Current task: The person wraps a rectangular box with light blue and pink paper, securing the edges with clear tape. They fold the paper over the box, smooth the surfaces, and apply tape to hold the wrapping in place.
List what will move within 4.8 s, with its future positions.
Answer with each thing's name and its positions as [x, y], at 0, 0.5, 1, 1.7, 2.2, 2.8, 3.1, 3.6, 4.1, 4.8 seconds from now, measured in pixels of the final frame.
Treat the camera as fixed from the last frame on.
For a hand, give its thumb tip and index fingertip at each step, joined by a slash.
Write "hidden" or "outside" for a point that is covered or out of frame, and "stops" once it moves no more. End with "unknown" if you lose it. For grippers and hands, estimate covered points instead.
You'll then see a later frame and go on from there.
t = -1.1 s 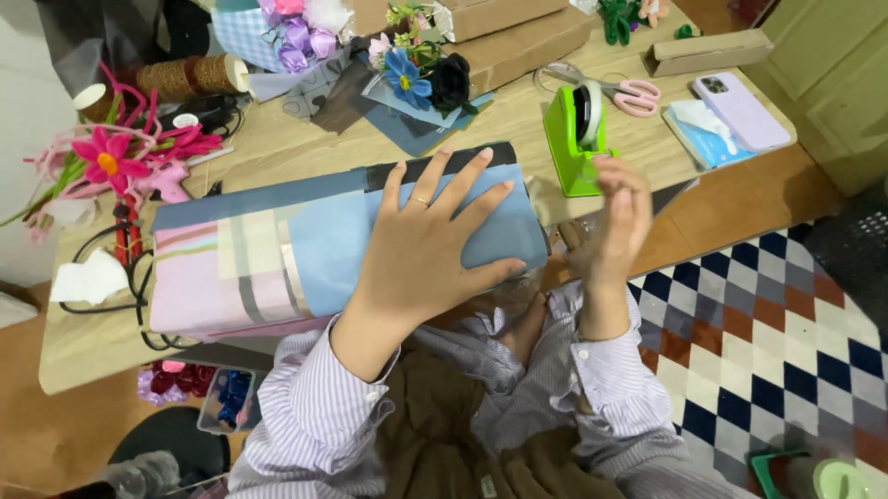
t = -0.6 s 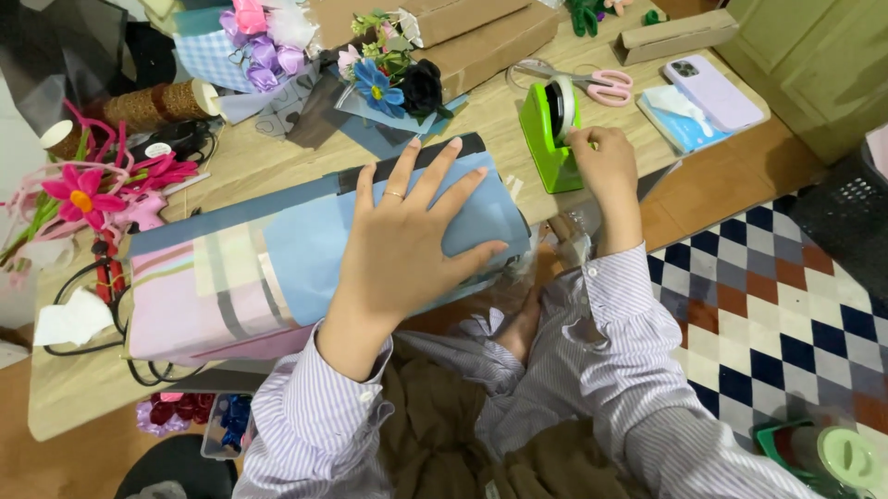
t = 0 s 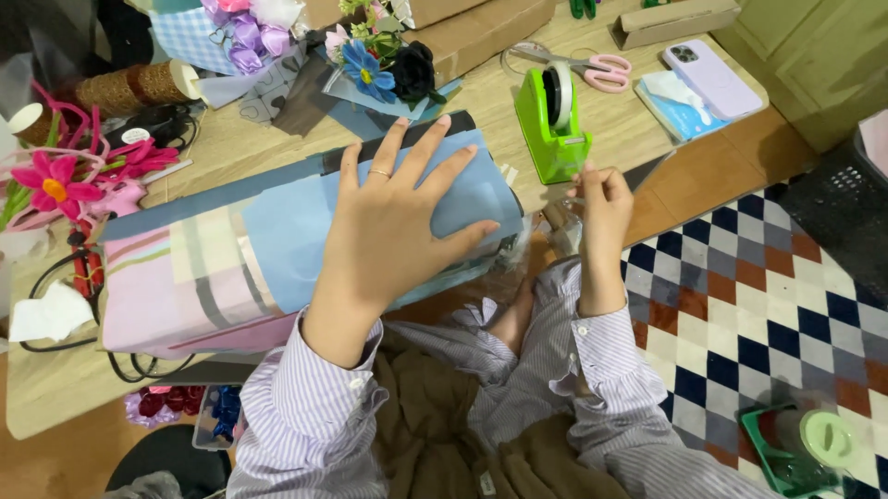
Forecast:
piece of clear tape: [577, 155] [573, 160] [573, 164] [574, 177] [548, 202] [516, 182] [517, 189] [517, 193] [521, 189] [529, 203]
blue and pink wrapping paper bundle: [308, 238] [315, 248] [316, 263] [318, 261] [321, 242] [338, 236] [338, 240] [341, 243] [343, 244] [349, 238]
left hand: [494, 226]/[471, 148] [494, 235]/[476, 157] [496, 235]/[478, 158] [492, 246]/[477, 167] [481, 239]/[466, 162] [487, 205]/[479, 161] [481, 204]/[497, 135] [481, 208]/[509, 149] [480, 206]/[503, 162] [485, 203]/[505, 156]
right hand: [588, 163]/[583, 183] [575, 171]/[565, 188] [575, 174]/[568, 190] [578, 183]/[572, 198] [573, 170]/[560, 193] [548, 168]/[521, 180] [547, 175]/[518, 182] [543, 176]/[522, 188] [547, 178]/[516, 187] [558, 200]/[519, 198]

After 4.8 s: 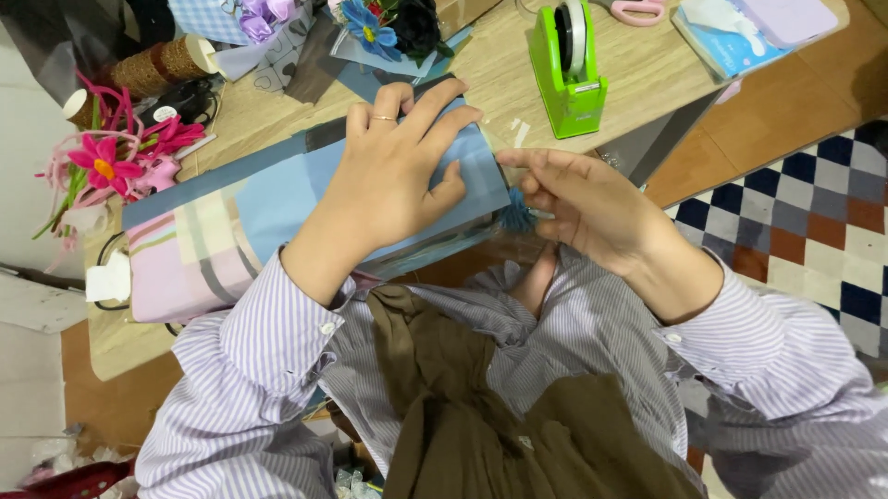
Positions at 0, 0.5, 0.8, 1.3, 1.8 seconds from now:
left hand: [454, 169]/[470, 117] [464, 157]/[474, 118] [462, 157]/[470, 119] [492, 185]/[473, 118] [500, 206]/[476, 121]
right hand: [534, 162]/[497, 161] [524, 165]/[518, 184] [529, 167]/[517, 121] [517, 178]/[539, 168] [524, 164]/[538, 153]

